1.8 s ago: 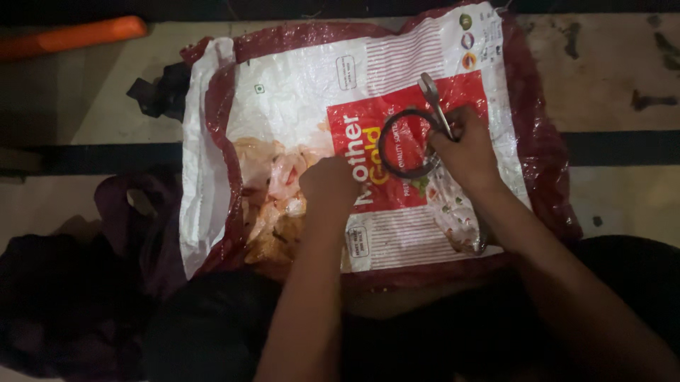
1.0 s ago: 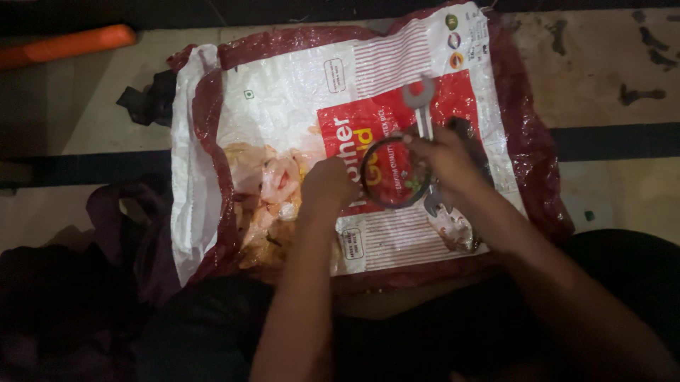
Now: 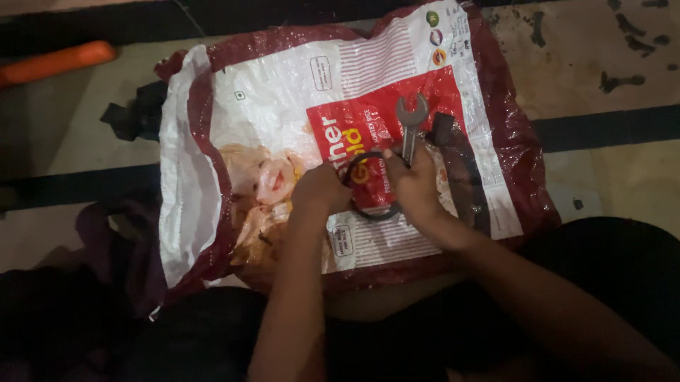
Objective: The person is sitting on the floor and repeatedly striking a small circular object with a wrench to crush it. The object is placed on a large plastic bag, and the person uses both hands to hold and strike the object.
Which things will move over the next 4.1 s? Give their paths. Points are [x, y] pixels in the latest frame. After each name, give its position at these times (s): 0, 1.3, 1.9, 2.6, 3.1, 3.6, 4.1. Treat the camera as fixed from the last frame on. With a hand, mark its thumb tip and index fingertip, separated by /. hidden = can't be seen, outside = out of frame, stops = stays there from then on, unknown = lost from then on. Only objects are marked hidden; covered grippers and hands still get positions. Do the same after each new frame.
steel open-ended wrench: [407, 155] [412, 149] [405, 157] [410, 151] [413, 155] [417, 152] [473, 153]
dark circular ring: [375, 186] [380, 185] [378, 191] [382, 180] [379, 184] [382, 180] [387, 178]
left hand: [350, 187]/[335, 182] [339, 195]/[332, 197] [343, 192]/[339, 186] [356, 199]/[338, 186] [350, 191]/[340, 186] [359, 184]/[343, 178] [366, 179]/[348, 172]
right hand: [386, 153]/[391, 156] [386, 146]/[391, 153] [383, 152]/[385, 160] [392, 140]/[395, 144] [401, 148]/[402, 147] [411, 137]/[412, 133] [463, 154]/[461, 145]

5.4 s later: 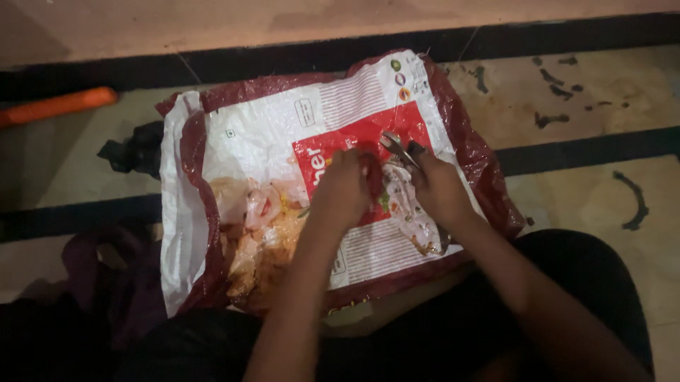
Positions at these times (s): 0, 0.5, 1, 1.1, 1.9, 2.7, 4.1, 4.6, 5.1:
steel open-ended wrench: [416, 167] [409, 171] [411, 179] [425, 150] [506, 113] [440, 169] [435, 133] [454, 118] [420, 179]
dark circular ring: [370, 175] [389, 182] [393, 188] [386, 185] [391, 171] [398, 167] [374, 165] [381, 161] [385, 165]
left hand: [371, 173]/[373, 158] [391, 179]/[391, 174] [402, 187]/[396, 183] [401, 190]/[398, 185] [387, 162]/[383, 161] [396, 168]/[391, 176] [369, 146]/[379, 163] [368, 148]/[377, 167] [379, 152]/[387, 163]
right hand: [414, 170]/[413, 161] [407, 179]/[409, 174] [414, 179]/[413, 172] [426, 157]/[427, 159] [490, 124]/[479, 126] [428, 171]/[420, 167] [437, 162]/[440, 166] [454, 140]/[447, 148] [425, 187]/[431, 186]

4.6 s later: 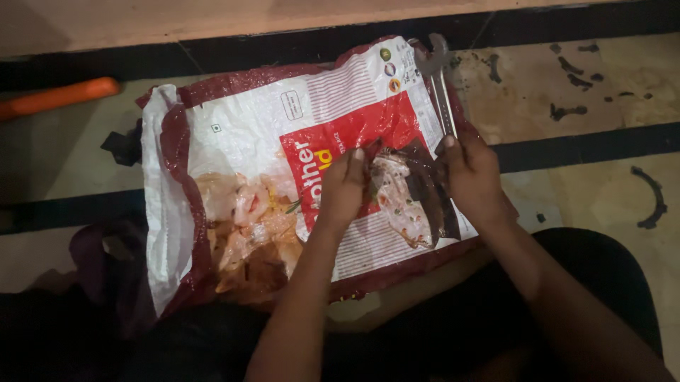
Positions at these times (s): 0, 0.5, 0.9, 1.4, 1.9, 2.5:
steel open-ended wrench: [446, 117] [412, 179] [464, 129] [566, 75] [453, 112] [442, 134]
dark circular ring: [371, 161] [376, 165] [375, 143] [390, 158] [396, 158] [390, 154]
left hand: [358, 148]/[367, 167] [369, 151]/[379, 163] [360, 141]/[370, 155] [375, 161]/[378, 156] [384, 159]/[382, 155] [386, 164]/[383, 158]
right hand: [446, 139]/[440, 147] [416, 187]/[423, 187] [464, 148]/[460, 134] [532, 115]/[511, 134] [459, 149]/[462, 153] [433, 174]/[431, 168]

